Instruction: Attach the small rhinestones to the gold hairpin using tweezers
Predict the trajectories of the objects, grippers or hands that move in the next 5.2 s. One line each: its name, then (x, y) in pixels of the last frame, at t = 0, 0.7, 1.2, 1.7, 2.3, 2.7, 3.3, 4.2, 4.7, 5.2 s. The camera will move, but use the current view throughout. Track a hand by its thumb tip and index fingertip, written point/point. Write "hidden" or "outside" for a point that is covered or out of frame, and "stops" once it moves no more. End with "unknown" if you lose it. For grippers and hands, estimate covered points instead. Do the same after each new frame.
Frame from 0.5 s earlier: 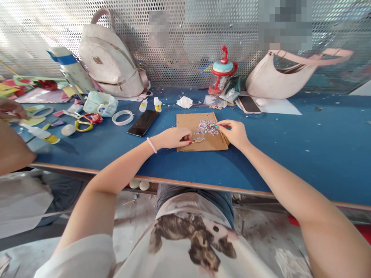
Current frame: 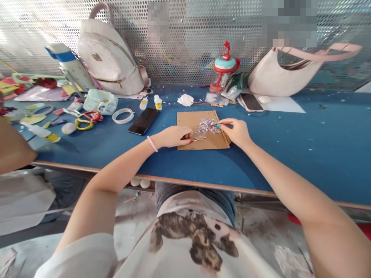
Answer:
metal tweezers: (223, 124) (226, 121) (228, 119) (227, 120) (225, 122) (223, 124) (220, 129) stops
gold hairpin: (193, 140) (188, 140) (187, 146) stops
left hand: (191, 143)/(191, 137) (190, 143)/(191, 137) (187, 135)/(190, 126) (186, 138)/(190, 127) (188, 140)/(191, 127) stops

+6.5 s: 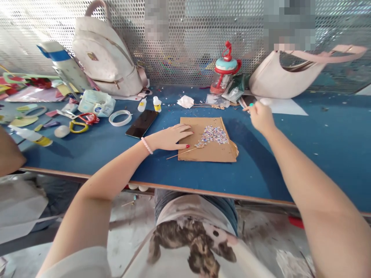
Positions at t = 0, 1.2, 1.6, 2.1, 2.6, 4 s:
metal tweezers: (249, 107) (203, 135) (203, 132) (207, 132) (217, 126) (220, 127)
left hand: (188, 146)/(193, 133) (195, 137)/(198, 138) (190, 132)/(193, 133) (198, 137)/(200, 137) (195, 143)/(200, 134) (186, 148)/(188, 149)
right hand: (238, 110)/(238, 104) (205, 137)/(204, 138) (212, 130)/(208, 133) (208, 134)/(207, 138) (214, 127)/(215, 129) (214, 131)/(215, 131)

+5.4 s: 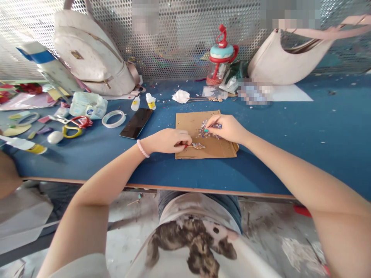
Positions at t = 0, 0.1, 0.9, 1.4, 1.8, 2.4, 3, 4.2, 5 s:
metal tweezers: (212, 126) (214, 122) (217, 122) (220, 123) (224, 116) (229, 110) (225, 114) stops
right hand: (205, 129)/(206, 131) (206, 126)/(208, 129) (210, 126)/(211, 126) (212, 130)/(212, 130) (217, 122)/(217, 122) (221, 113)/(222, 114) (217, 118)/(218, 120) stops

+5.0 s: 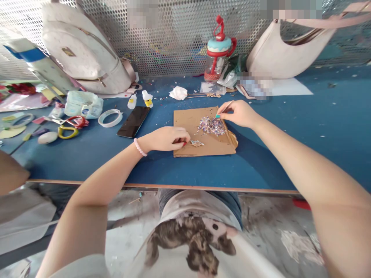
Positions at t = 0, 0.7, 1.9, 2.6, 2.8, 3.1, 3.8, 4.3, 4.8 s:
metal tweezers: (224, 110) (234, 106) (237, 112) (232, 114) (232, 115) (230, 115) (230, 115) (228, 116) (227, 117)
right hand: (214, 116)/(217, 117) (224, 114)/(226, 113) (229, 122)/(230, 123) (224, 125)/(225, 124) (224, 125)/(226, 124) (223, 126)/(225, 125) (222, 125)/(223, 124) (221, 126)/(221, 126) (220, 125)/(220, 125)

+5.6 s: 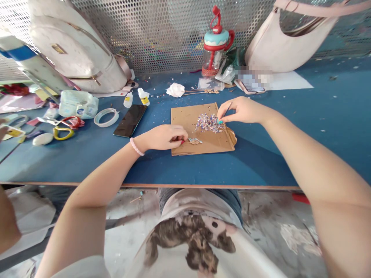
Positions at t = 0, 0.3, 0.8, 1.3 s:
metal tweezers: (225, 113) (226, 112) (234, 111) (232, 113)
right hand: (217, 122)/(219, 122) (217, 122)/(220, 122) (228, 118)/(230, 117) (227, 119)/(228, 119)

